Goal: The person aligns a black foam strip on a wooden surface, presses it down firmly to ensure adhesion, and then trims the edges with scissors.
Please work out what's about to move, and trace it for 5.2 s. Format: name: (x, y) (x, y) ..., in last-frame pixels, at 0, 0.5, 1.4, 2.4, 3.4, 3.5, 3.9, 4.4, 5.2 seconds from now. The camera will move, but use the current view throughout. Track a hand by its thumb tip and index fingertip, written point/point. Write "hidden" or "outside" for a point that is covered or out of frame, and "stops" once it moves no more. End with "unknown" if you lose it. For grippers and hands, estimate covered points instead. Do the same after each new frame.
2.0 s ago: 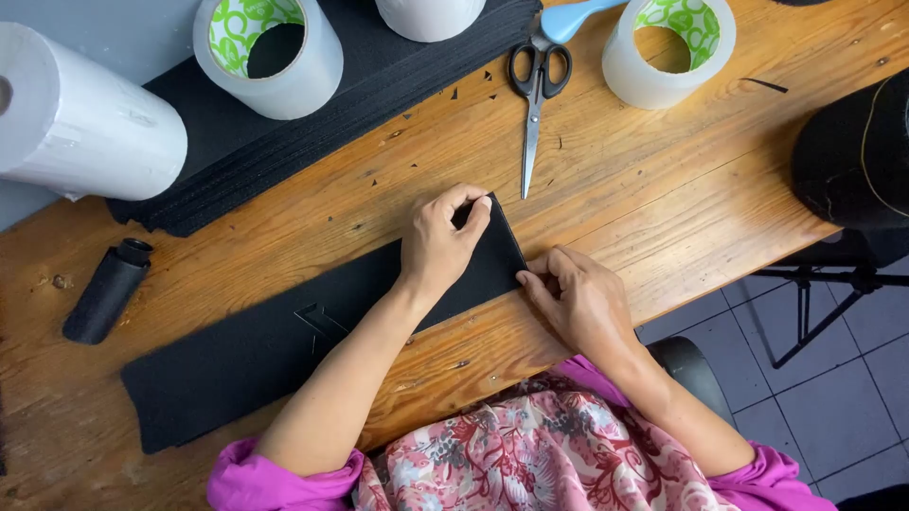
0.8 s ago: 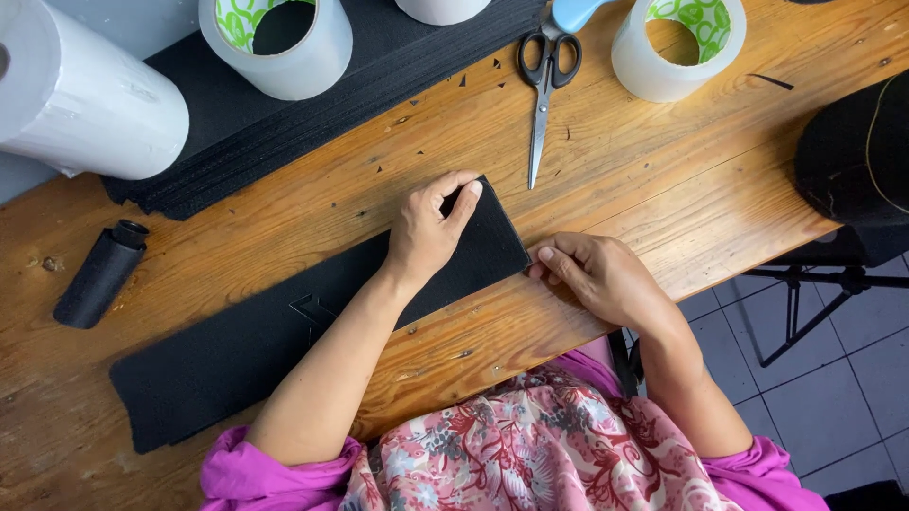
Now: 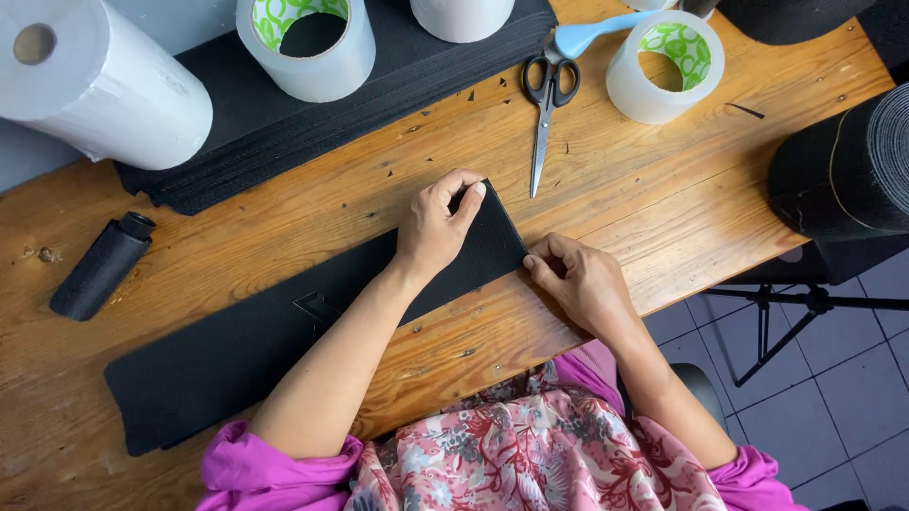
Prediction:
black foam strip with cut-out logo: (318, 317) (318, 313) (316, 311) (355, 307) (464, 247) (464, 248) (464, 246) (469, 243) (475, 239)
left hand: (480, 186)/(484, 185) (478, 181)/(484, 182) (486, 192)/(488, 187) (467, 238)/(458, 208) (274, 307)/(268, 266) (277, 305)/(269, 294) (266, 302)/(260, 294) (272, 301)/(263, 282) (272, 297)/(264, 280)
right hand: (530, 266)/(533, 263) (518, 245)/(518, 241) (506, 239)/(518, 238) (518, 225)/(546, 230) (645, 177)/(658, 188) (647, 175)/(656, 185) (650, 176)/(666, 189) (652, 172)/(668, 186) (661, 167)/(678, 178)

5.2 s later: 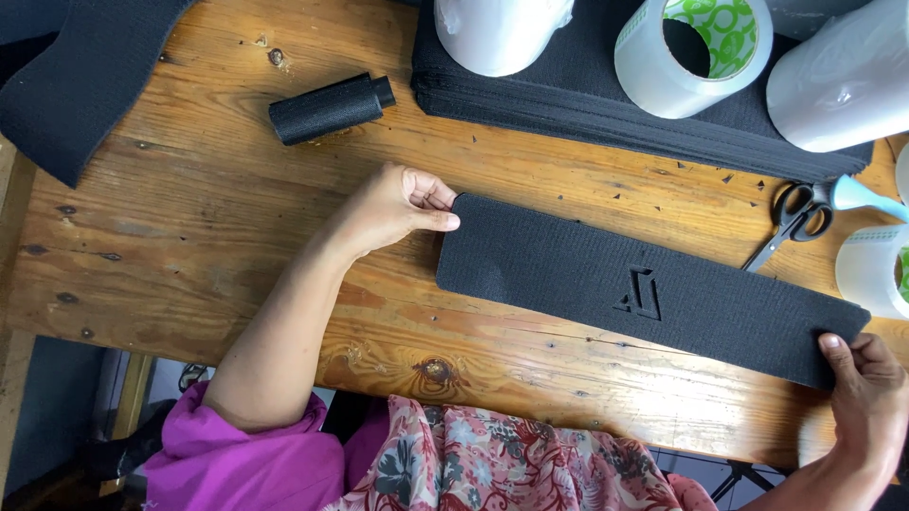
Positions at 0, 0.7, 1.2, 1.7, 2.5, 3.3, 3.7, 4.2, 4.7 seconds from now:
black foam strip with cut-out logo: (643, 292) (643, 289) (657, 283) (661, 279) (659, 282) (660, 285) (669, 284) stops
left hand: (457, 229)/(457, 208) (458, 220)/(462, 192) (472, 214)/(489, 210) (469, 228)/(493, 204) (471, 240)/(487, 185) (472, 241)/(489, 222) (481, 229)/(500, 224) (479, 242)/(505, 216) (474, 242)/(501, 221)
right hand: (827, 336)/(836, 356) (825, 333)/(832, 354) (847, 337)/(852, 351) (855, 337)/(860, 355) (844, 332)/(852, 351) (843, 332)/(853, 351) (853, 334)/(861, 355) (854, 333)/(859, 342) (853, 331)/(859, 339)

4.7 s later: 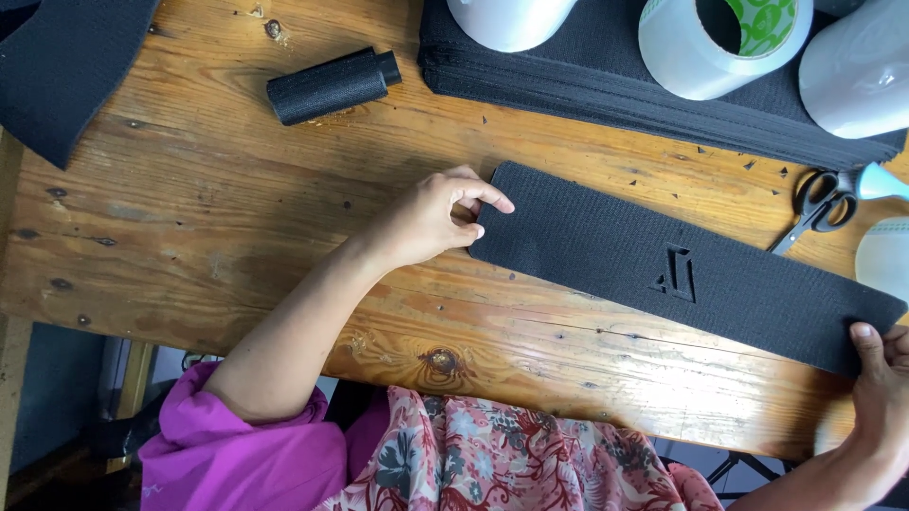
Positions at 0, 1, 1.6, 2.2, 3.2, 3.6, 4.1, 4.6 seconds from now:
black foam strip with cut-out logo: (677, 271) (684, 268) (684, 269) (682, 269) (653, 318) stops
left hand: (481, 233)/(510, 212) (488, 233)/(505, 205) (487, 232)/(496, 185) (485, 229)/(497, 191) (448, 287)/(477, 249) (451, 315)/(473, 262) (455, 311)/(474, 264) (454, 305)/(474, 268)
right hand: (864, 326)/(869, 335) (876, 323)/(885, 332) (872, 320)/(885, 337) (871, 322)/(881, 341) (837, 352)/(841, 380) (848, 360)/(855, 389) (849, 352)/(858, 385) (853, 348)/(861, 379)

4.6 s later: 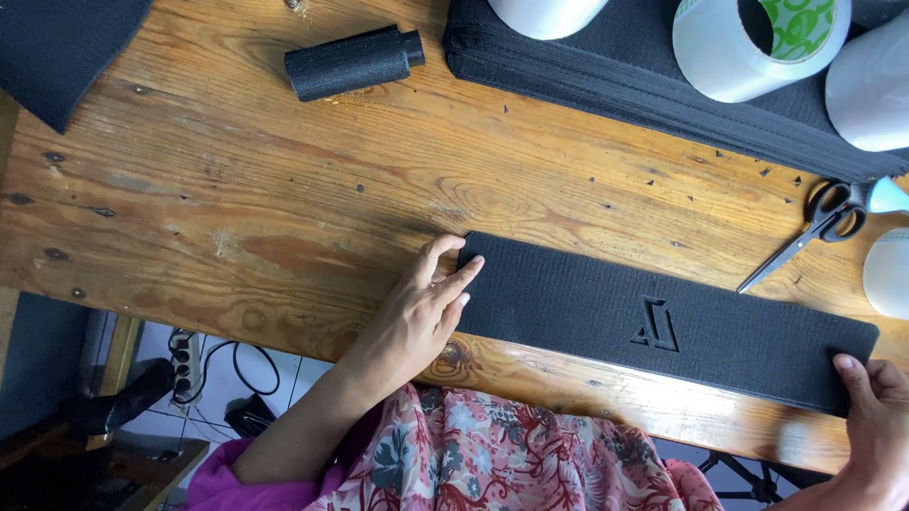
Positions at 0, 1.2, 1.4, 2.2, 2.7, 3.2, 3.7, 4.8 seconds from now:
black foam strip with cut-out logo: (656, 324) (648, 324) (631, 326) (616, 328) (615, 326) (617, 328) (621, 328) (631, 298)
left hand: (462, 295)/(485, 258) (462, 295)/(490, 256) (442, 302)/(473, 263) (493, 321)/(512, 268) (494, 322)/(516, 267) (539, 349)/(557, 289) (542, 356)/(554, 286) (545, 319)/(568, 256)
right hand: (845, 356)/(850, 387) (829, 356)/(832, 385) (808, 357)/(814, 393) (779, 363)/(846, 351) (571, 362)/(589, 298) (572, 362)/(591, 300) (573, 364)/(594, 299) (582, 334)/(609, 267)

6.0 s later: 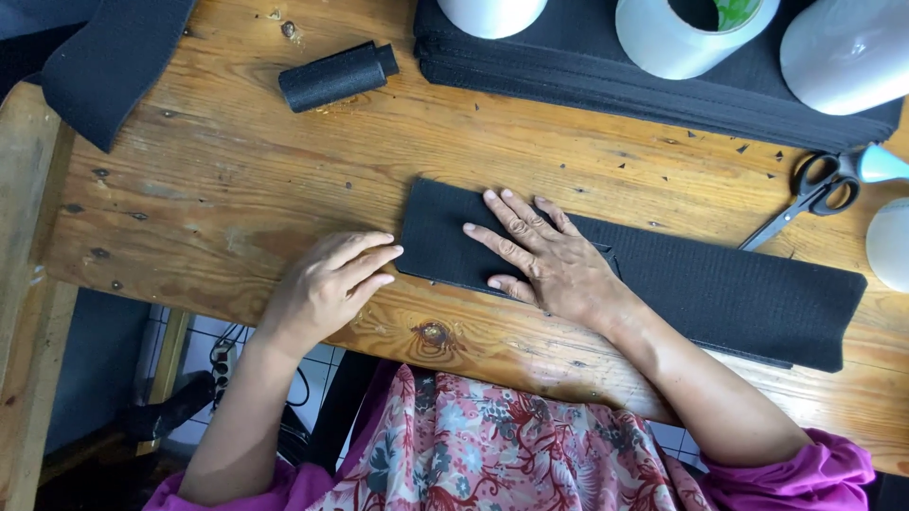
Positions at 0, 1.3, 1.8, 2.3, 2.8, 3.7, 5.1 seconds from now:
black foam strip with cut-out logo: (619, 271) (621, 273) (620, 272) (576, 250) (572, 256) (567, 258) (558, 263)
left hand: (391, 277)/(400, 254) (490, 242)/(490, 175) (493, 247)/(486, 180) (450, 231)/(443, 165) (455, 232)/(445, 166) (453, 234)/(444, 169) (500, 228)/(574, 226)
right hand: (488, 280)/(469, 227) (485, 281)/(475, 230) (515, 283)/(523, 219) (602, 316)/(658, 245) (652, 318)/(696, 271) (664, 334)/(674, 278) (658, 329)/(647, 282)

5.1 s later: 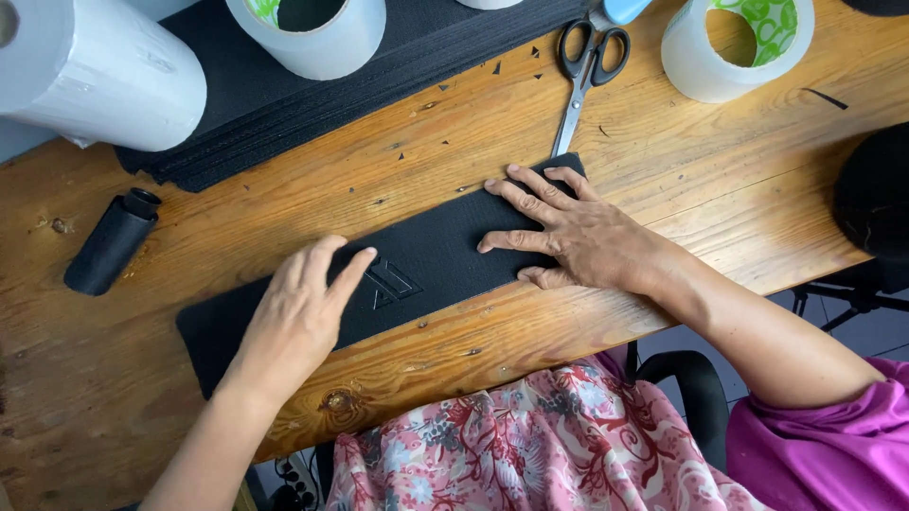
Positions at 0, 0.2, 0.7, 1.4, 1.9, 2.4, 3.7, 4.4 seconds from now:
black foam strip with cut-out logo: (389, 277) (392, 277) (390, 276) (392, 276) (392, 278) (391, 285) (367, 293) (355, 299)
left hand: (308, 285)/(367, 245) (466, 261)/(469, 198) (524, 261)/(513, 185) (513, 266)/(526, 206) (513, 268)/(523, 207) (563, 249)/(556, 164) (544, 258)/(531, 173) (542, 258)/(528, 173)
right hand: (518, 276)/(480, 242) (518, 277)/(479, 242) (526, 277)/(509, 224) (597, 230)/(607, 194) (557, 273)/(570, 213) (567, 263)/(570, 212) (571, 204)/(571, 179) (540, 205)/(552, 193)

